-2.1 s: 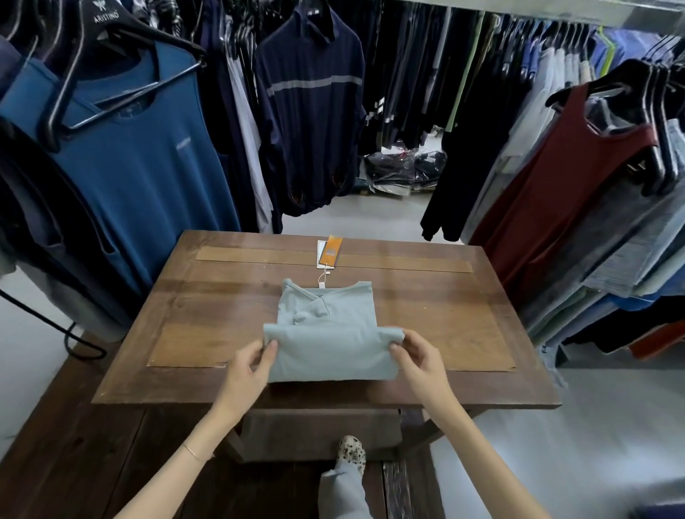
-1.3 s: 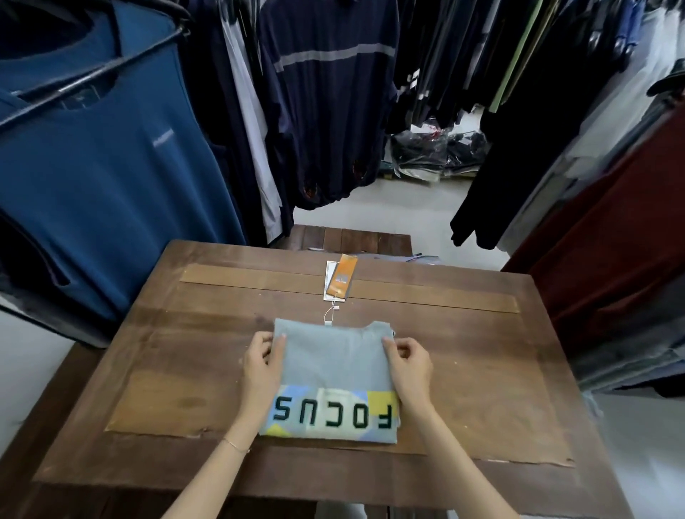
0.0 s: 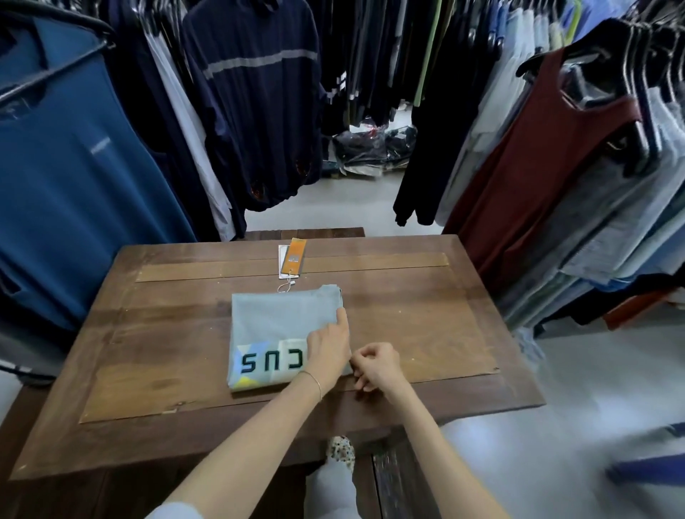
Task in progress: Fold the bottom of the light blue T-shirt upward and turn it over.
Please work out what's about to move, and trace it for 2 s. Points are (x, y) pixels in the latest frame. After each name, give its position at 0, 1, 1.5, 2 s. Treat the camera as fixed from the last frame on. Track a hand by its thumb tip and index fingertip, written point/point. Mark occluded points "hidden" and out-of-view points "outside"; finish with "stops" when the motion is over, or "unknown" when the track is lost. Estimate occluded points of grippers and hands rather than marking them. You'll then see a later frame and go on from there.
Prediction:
light blue T-shirt with FOCUS print: (287, 339) (299, 348) (304, 348) (303, 352)
left hand: (332, 337)/(336, 310) (301, 348)/(279, 316) (304, 338)/(304, 310) (256, 335)/(246, 307)
right hand: (355, 356)/(354, 364) (350, 359)/(357, 367) (310, 326)/(314, 304) (354, 320)/(365, 298)

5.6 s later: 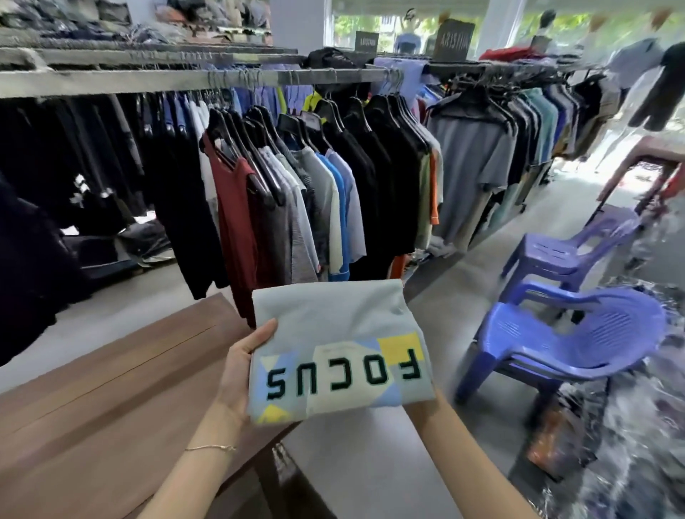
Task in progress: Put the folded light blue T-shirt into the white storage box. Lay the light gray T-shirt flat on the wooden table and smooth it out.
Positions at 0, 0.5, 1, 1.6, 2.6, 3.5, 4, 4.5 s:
light blue T-shirt with FOCUS print: hidden (422, 329) (611, 512) hidden hidden hidden hidden hidden

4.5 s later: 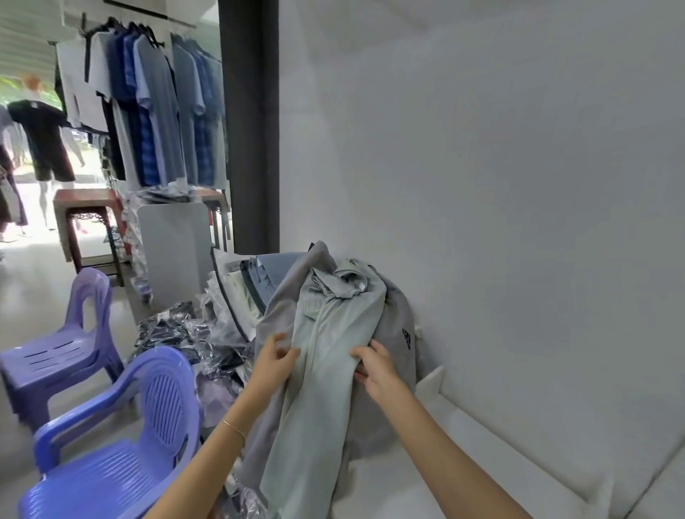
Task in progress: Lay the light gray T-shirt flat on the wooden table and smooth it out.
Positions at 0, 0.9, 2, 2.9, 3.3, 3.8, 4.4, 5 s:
plain light gray-green T-shirt: (323, 369) (351, 400) outside hidden hidden hidden hidden hidden
left hand: (298, 349)/(290, 338) (317, 327)/(353, 333) unknown
right hand: (347, 355)/(353, 340) (391, 337)/(371, 341) outside unknown

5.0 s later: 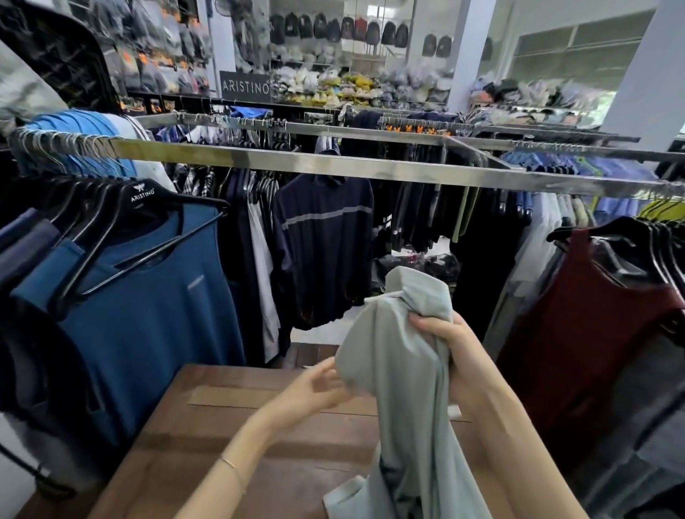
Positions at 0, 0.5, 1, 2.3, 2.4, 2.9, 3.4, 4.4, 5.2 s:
plain light gray-green T-shirt: (412, 401) (397, 380) (398, 395) (378, 430) (373, 463) (361, 495) (367, 504) (359, 495) (358, 505)
left hand: (361, 389)/(362, 363) (364, 273)/(374, 284) (382, 373)/(380, 344) (307, 337)/(320, 316) (320, 399)/(332, 383) (325, 475)/(309, 447) (272, 486)/(271, 464) outside outside/(219, 511)
right hand: (408, 321)/(400, 309) (446, 283)/(475, 259) (410, 287)/(403, 293) (434, 341)/(451, 317) (405, 397)/(407, 379) (386, 494)/(386, 466) (406, 518)/(420, 470) (375, 514)/(384, 493) outside/(451, 514)

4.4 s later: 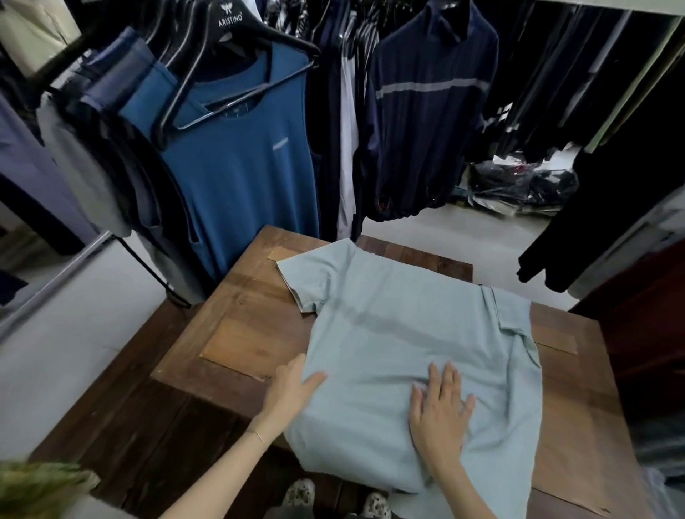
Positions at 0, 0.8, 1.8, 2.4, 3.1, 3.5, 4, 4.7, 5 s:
plain light gray-green T-shirt: (407, 369) (404, 376) (401, 374) (410, 372) (415, 374) (411, 372) (415, 375) (416, 381) (405, 380)
left hand: (325, 368)/(313, 372) (291, 358)/(287, 343) (350, 388)/(359, 336) (380, 386)/(391, 325) (381, 386)/(392, 327) (380, 388)/(391, 326) (380, 386)/(391, 322) (388, 360)/(388, 316) (348, 316)/(342, 288)
right hand: (419, 388)/(430, 376) (473, 413)/(492, 412) (429, 422)/(448, 441) (478, 371)/(488, 358) (550, 360)/(595, 346) (528, 373)/(550, 363) (537, 409)/(559, 432) (527, 388)/(540, 375) (480, 356)/(503, 334)

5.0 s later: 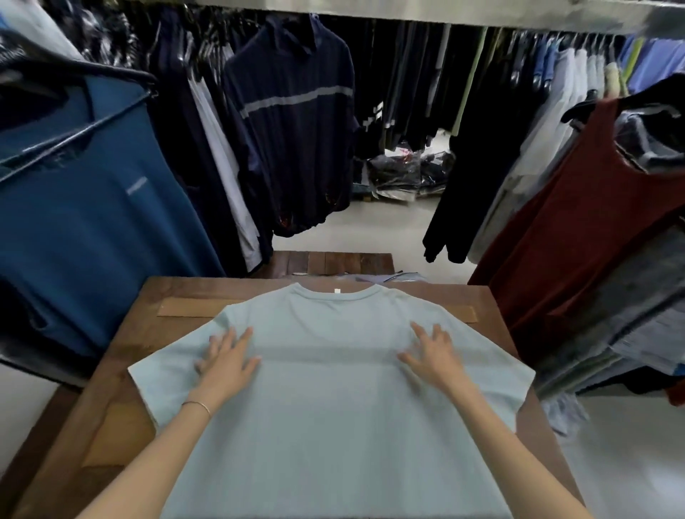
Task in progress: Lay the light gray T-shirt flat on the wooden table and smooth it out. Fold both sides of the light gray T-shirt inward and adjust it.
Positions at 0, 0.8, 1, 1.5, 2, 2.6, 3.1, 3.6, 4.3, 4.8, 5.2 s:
plain light gray-green T-shirt: (334, 401) (321, 364) (318, 365) (330, 372) (332, 387) (336, 394) (363, 375) (360, 378) (378, 406) (384, 406) (388, 413)
left hand: (260, 355)/(248, 326) (254, 336)/(228, 307) (253, 330)/(228, 302) (166, 341)/(145, 331) (171, 354)/(147, 360) (198, 349)/(193, 346) (255, 376)/(261, 362) (192, 476)/(163, 506) (254, 500)/(249, 509) outside outside
right hand: (398, 352)/(414, 323) (365, 320)/(390, 288) (365, 317)/(390, 288) (320, 329)/(320, 317) (273, 366)/(271, 363) (270, 364)/(268, 363) (274, 347)/(284, 349) (285, 345)/(291, 351) (332, 311)/(330, 318) (391, 341)/(386, 351) (331, 495)/(345, 501)

